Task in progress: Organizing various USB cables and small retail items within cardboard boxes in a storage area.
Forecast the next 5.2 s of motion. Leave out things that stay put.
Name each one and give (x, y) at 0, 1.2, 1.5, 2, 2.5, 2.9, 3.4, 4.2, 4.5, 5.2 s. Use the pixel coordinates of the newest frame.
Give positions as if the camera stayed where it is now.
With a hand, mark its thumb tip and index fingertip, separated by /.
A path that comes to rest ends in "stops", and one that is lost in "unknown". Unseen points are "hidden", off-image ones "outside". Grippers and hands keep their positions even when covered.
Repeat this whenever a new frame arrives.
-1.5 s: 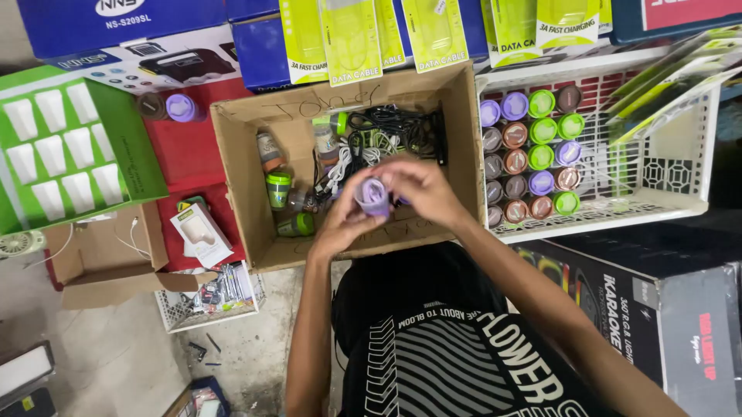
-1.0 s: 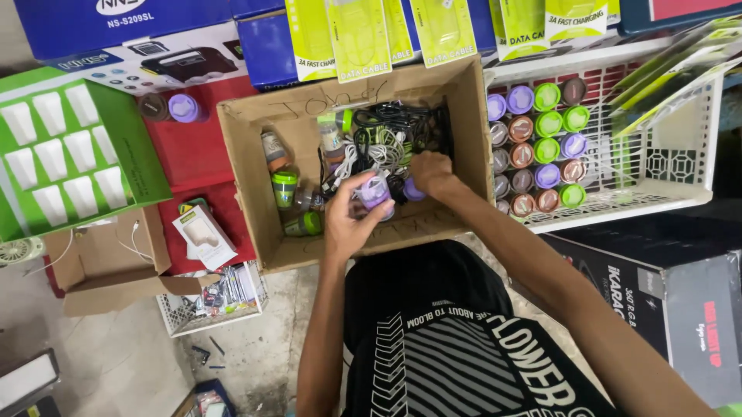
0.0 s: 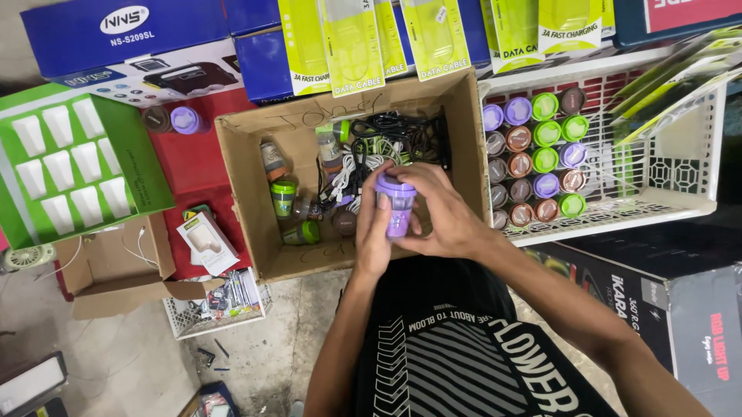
purple cup-shaped cable container: (397, 208) (565, 162) (603, 151) (517, 116) (514, 111) (542, 99) (528, 194) (508, 221) stops
coiled black USB cable: hidden hidden hidden hidden hidden hidden hidden (362, 162) (362, 162) (373, 190)
left hand: (385, 197)/(390, 164) (438, 193)/(436, 194) (443, 200)/(439, 198) (429, 208)/(426, 205) (426, 210)/(424, 208) (426, 210)/(423, 208) (418, 207)/(416, 205) (336, 204)/(325, 193) (343, 208)/(333, 197) (357, 199)/(354, 188)
right hand: (396, 242)/(401, 178) (593, 166)/(600, 148) (610, 152)/(638, 132) (519, 128)/(536, 93) (515, 123)/(534, 85) (562, 110)/(582, 85) (540, 207)/(541, 175) (527, 187)/(529, 179) (369, 194)/(376, 192) (394, 205)/(390, 200)

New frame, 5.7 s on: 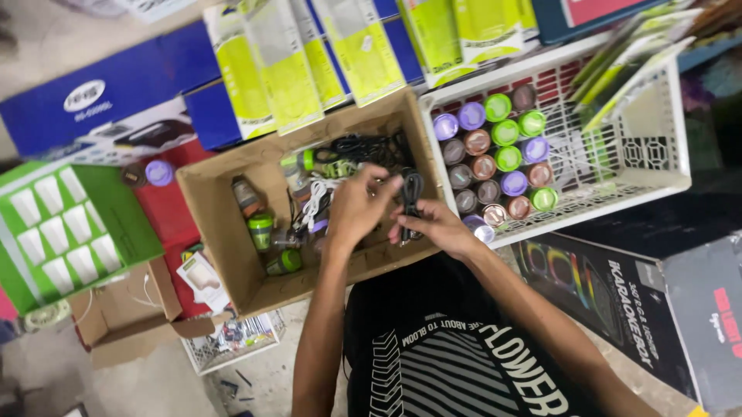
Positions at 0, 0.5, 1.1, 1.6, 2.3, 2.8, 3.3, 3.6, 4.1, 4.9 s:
coiled black USB cable: (409, 205) (478, 188) (502, 179) (505, 165) (439, 190) (386, 209) (385, 196) (377, 179) (371, 185) (375, 194)
yellow fast-charging cable blister pack: (487, 25) (487, 25) (497, 1) outside (451, 179) (360, 206) (349, 242) (357, 251) (369, 263) (370, 272)
clear plastic blister tray: hidden hidden hidden hidden hidden hidden (306, 180) (346, 175) (369, 187) (367, 186)
left hand: (401, 184)/(389, 179) (467, 84)/(453, 71) (493, 61)/(480, 56) (525, 13)/(478, 13) (448, 229)/(425, 211) (344, 225)/(333, 191) (338, 217)/(339, 208) (357, 228)/(355, 213) (373, 238)/(363, 197) (371, 239)/(373, 237)
right hand: (399, 221)/(394, 224) (475, 200)/(466, 198) (504, 186)/(496, 185) (506, 176)/(498, 177) (477, 214)/(426, 180) (363, 255)/(368, 194) (386, 220)/(372, 190) (383, 190)/(381, 160) (375, 183)/(356, 161) (361, 202)/(360, 183)

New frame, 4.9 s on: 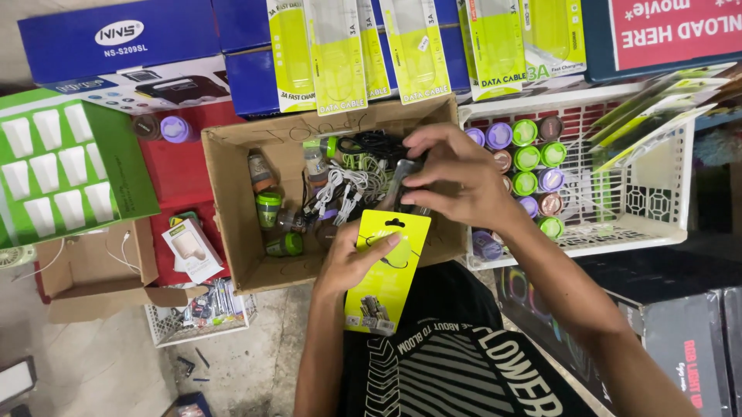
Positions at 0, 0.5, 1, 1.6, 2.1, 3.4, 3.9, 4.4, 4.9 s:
coiled black USB cable: (410, 195) (415, 200) (414, 201) (410, 195) (408, 194) (407, 195) (391, 207) (398, 210) (384, 244)
yellow fast-charging cable blister pack: (386, 272) (388, 272) (389, 270) (389, 272) (387, 274) (393, 215) (385, 248) (390, 244) (382, 225)
clear plastic blister tray: (406, 185) (417, 188) (420, 185) (415, 182) (412, 182) (413, 176) (391, 188) (399, 193) (384, 238)
left hand: (395, 239)/(396, 238) (398, 240)/(399, 237) (400, 237)/(399, 234) (398, 235)/(393, 207) (397, 238)/(393, 214) (405, 239)/(387, 192) (360, 214)/(415, 216) (374, 217)/(422, 220) (354, 193)/(395, 191)
right hand: (405, 201)/(408, 181) (423, 189)/(403, 162) (407, 184)/(390, 175) (402, 189)/(393, 171) (393, 187)/(385, 184) (443, 150)/(418, 129) (409, 166)/(405, 136) (418, 169)/(411, 127) (400, 206)/(387, 188)

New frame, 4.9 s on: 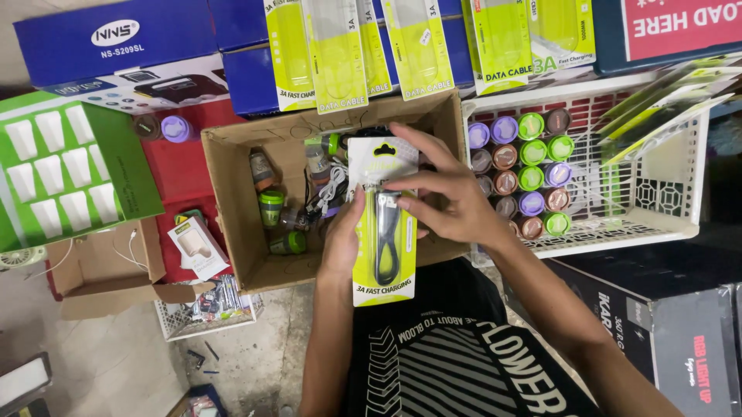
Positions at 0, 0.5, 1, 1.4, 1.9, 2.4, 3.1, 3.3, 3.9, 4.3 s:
coiled black USB cable: (386, 241) (393, 206) (572, 176) (668, 160) (652, 151) (648, 148) hidden hidden hidden hidden
yellow fast-charging cable blister pack: (384, 222) (378, 196) (628, 140) (676, 153) (663, 137) (661, 132) (656, 137) stops
clear plastic blister tray: (386, 235) (393, 209) hidden hidden hidden hidden hidden hidden hidden hidden
coiled black USB cable: hidden hidden hidden hidden hidden (418, 178) (418, 178) (418, 178) (403, 195) (393, 206)
left hand: (356, 189)/(397, 186) (372, 190)/(380, 162) (428, 221)/(420, 180) (387, 227)/(390, 209) (376, 232)/(378, 218) (368, 232)/(369, 219) (345, 236)/(347, 225) (330, 243)/(332, 232) (314, 242)/(316, 230) (310, 240)/(312, 228)
right hand: (402, 202)/(389, 184) (395, 231)/(408, 161) (571, 166)/(629, 138) (644, 166)/(682, 159) (632, 157)/(660, 155) (623, 153)/(665, 152) (544, 76)/(553, 75) (490, 85)/(494, 83) (412, 195)/(413, 189) (400, 208)/(399, 200)

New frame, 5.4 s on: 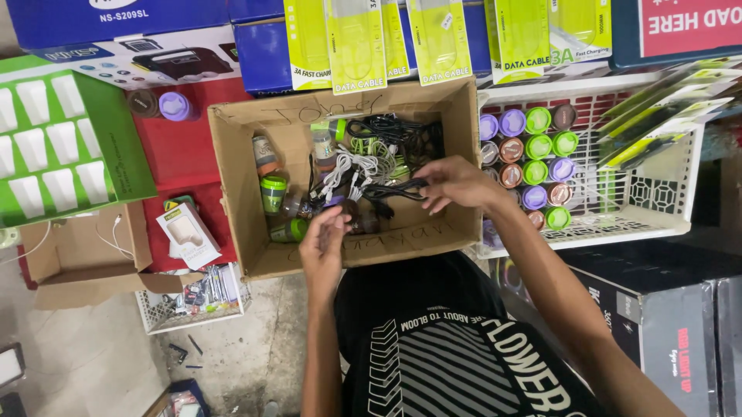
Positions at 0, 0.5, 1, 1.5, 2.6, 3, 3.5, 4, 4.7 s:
coiled black USB cable: (394, 190) (369, 203) (370, 209) (350, 229) (332, 224) (335, 222) (336, 223) (336, 220) (339, 166)
left hand: (341, 221)/(340, 208) (361, 199)/(361, 170) (368, 203)/(373, 178) (353, 225)/(359, 207) (340, 227)/(344, 211) (343, 225)/(347, 209) (343, 224)/(345, 209) (347, 220)/(349, 208) (354, 164)/(342, 153)
right hand: (426, 194)/(416, 182) (402, 223)/(402, 208) (396, 240)/(398, 227) (540, 95)/(538, 95) (502, 90)/(506, 86) (485, 114)/(485, 109) (466, 133)/(468, 127) stops

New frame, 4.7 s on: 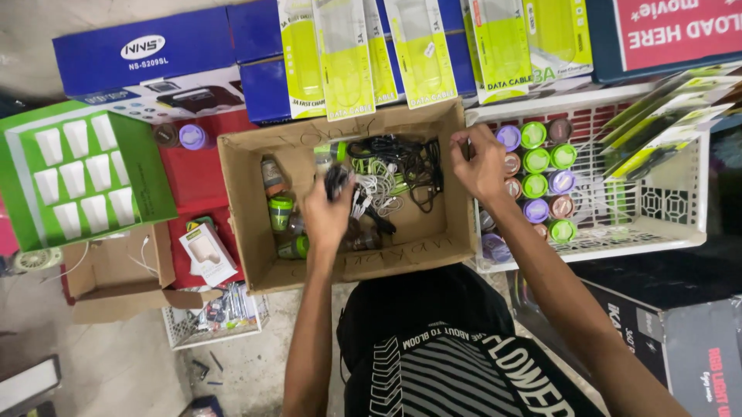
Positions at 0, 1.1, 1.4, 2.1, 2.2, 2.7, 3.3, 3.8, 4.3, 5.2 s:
coiled black USB cable: (336, 182) (292, 85) (346, 96) (301, 72) (286, 75) (351, 205) (344, 208) (382, 215) (400, 188) (407, 215)
yellow data cable blister pack: (343, 56) (335, 22) (362, 32) (383, 61) stops
yellow fast-charging cable backing card: (301, 58) (301, 58) (301, 58) (311, 59) (297, 61) (310, 187) (303, 204) stops
clear plastic blister tray: hidden hidden hidden hidden hidden (354, 176) (392, 207) (385, 211) (399, 179) (411, 210)
left hand: (351, 179)/(340, 170) (294, 82)/(287, 67) (339, 90)/(345, 76) (318, 79)/(291, 77) (303, 88)/(278, 89) (367, 200)/(355, 193) (349, 206)/(354, 211) (387, 212)/(368, 189) (397, 220)/(396, 195) (402, 242)/(391, 235)
right hand: (455, 143)/(455, 138) (459, 144)/(458, 136) (457, 144)/(457, 137) (461, 143)/(461, 136) (462, 144)/(462, 137) (376, 176)/(362, 170) (394, 198)/(387, 185) (393, 196)/(379, 195) (406, 186)/(389, 189) (417, 171)/(398, 177)

